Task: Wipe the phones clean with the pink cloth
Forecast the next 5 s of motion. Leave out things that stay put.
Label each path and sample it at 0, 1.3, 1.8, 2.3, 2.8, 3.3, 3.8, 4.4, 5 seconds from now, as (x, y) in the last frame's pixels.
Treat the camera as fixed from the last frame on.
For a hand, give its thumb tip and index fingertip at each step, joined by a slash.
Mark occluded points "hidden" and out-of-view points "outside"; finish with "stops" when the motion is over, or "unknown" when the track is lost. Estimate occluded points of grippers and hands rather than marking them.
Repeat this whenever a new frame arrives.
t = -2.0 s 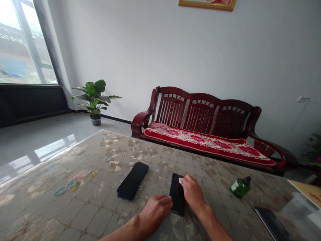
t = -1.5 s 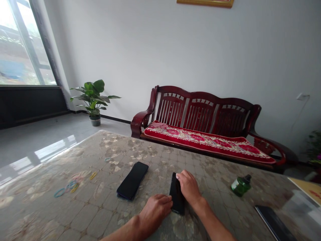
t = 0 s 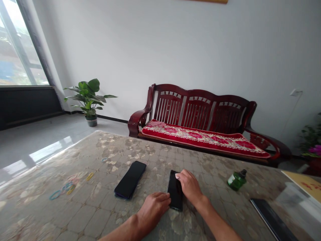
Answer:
small pink cloth: (178, 175) (178, 187) (179, 187) (183, 184) (185, 185) (184, 185) (186, 185) (186, 185) (189, 184)
left hand: (170, 204)/(171, 207) (167, 186)/(185, 183) (160, 191)/(172, 176) (165, 210)/(168, 182) (162, 200)/(166, 185) (163, 197)/(166, 179) (166, 197)/(167, 178) stops
right hand: (180, 177)/(176, 179) (181, 190)/(176, 190) (182, 189)/(178, 191) (185, 186)/(181, 189) (187, 186)/(181, 187) (187, 188)/(181, 187) (189, 189)/(184, 187) (186, 189)/(184, 186) (190, 186)/(186, 185)

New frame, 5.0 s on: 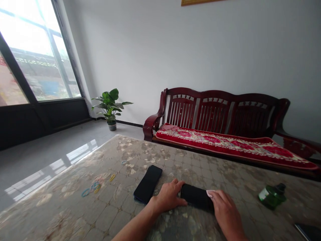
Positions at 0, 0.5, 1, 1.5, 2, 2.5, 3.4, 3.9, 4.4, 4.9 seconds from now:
small pink cloth: (210, 193) (208, 189) (214, 202) (201, 203) (192, 198) (198, 193) (190, 189) (185, 189) (184, 194) (188, 192)
right hand: (211, 196)/(206, 194) (211, 192)/(205, 194) (219, 206)/(211, 207) (205, 209)/(198, 208) (195, 203)/(190, 204) (202, 196)/(196, 197) (191, 193)/(189, 192) (188, 193)/(184, 195) (189, 197)/(184, 200) (191, 196)/(185, 197)

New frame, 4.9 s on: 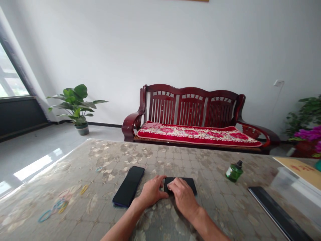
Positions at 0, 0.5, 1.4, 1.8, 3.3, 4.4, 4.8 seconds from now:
blue-backed smartphone: (180, 186) (179, 186) (178, 186) (178, 177) (178, 173) stops
small pink cloth: (170, 185) (175, 181) (189, 179) (193, 173) (193, 168) (192, 168) (189, 167)
left hand: (165, 196)/(166, 179) (165, 196)/(166, 179) (167, 195)/(171, 183) (169, 180)/(168, 180) (168, 176)/(166, 177) (178, 174)/(178, 176) (176, 174)/(178, 176)
right hand: (173, 188)/(168, 191) (179, 183)/(173, 185) (192, 180)/(187, 180) (196, 176)/(191, 172) (196, 170)/(191, 168) (195, 169)/(190, 166) (193, 170)/(187, 165)

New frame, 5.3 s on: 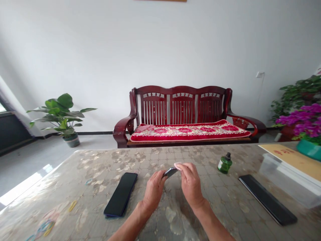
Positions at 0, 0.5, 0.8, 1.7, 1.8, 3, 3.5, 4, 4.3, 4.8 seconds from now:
blue-backed smartphone: (170, 173) (169, 172) (168, 171) (165, 175) (162, 177) (163, 182) (164, 183) (163, 183) (163, 187) (171, 195)
small pink cloth: (178, 166) (181, 166) (178, 170) (178, 172) (176, 172) (175, 174) (179, 170) (180, 173) (176, 174) (173, 173)
left hand: (165, 176)/(168, 175) (165, 175)/(167, 174) (166, 173)/(166, 163) (160, 170)/(160, 171) (156, 174)/(154, 175) (155, 188)/(157, 189) (155, 187)/(156, 187) (155, 185)/(156, 182) (156, 194)/(158, 182) (165, 215)/(171, 197)
right hand: (182, 169)/(175, 165) (183, 165)/(179, 163) (178, 167)/(176, 165) (179, 172)/(175, 171) (178, 172)/(173, 172) (177, 176)/(171, 174) (181, 169)/(177, 168) (181, 172)/(178, 170) (177, 172)/(174, 170) (174, 173)/(170, 172)

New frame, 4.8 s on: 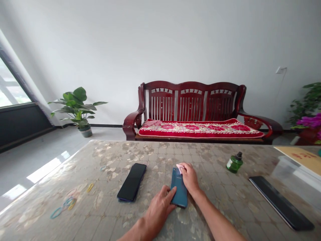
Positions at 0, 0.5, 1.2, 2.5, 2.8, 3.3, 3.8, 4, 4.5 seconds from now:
small pink cloth: (180, 167) (181, 171) (179, 168) (176, 173) (176, 168) (180, 167) (182, 168) stops
left hand: (172, 205)/(178, 189) (175, 203)/(178, 197) (178, 205)/(181, 196) (178, 205)/(181, 197) (178, 206)/(180, 197) (176, 206)/(181, 196) stops
right hand: (181, 167)/(178, 166) (184, 171)/(179, 173) (182, 169)/(177, 171) (179, 174)/(174, 175) (179, 168)/(174, 170) (182, 167)/(179, 169) (186, 170)/(181, 171) (187, 170)/(181, 171) (183, 169)/(181, 169)

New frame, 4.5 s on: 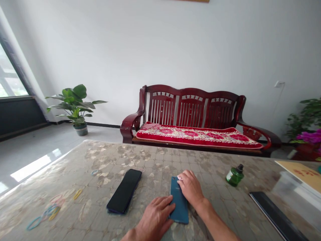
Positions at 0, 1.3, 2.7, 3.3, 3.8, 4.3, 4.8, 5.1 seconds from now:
small pink cloth: (180, 177) (173, 184) (177, 184) (182, 186) (179, 190) (179, 187) (176, 180) (172, 180)
right hand: (181, 178)/(178, 179) (177, 185)/(171, 187) (181, 185)/(176, 188) (184, 187)/(180, 188) (181, 192)/(177, 196) (182, 188)/(177, 190) (178, 181)/(174, 185) (174, 180)/(171, 184)

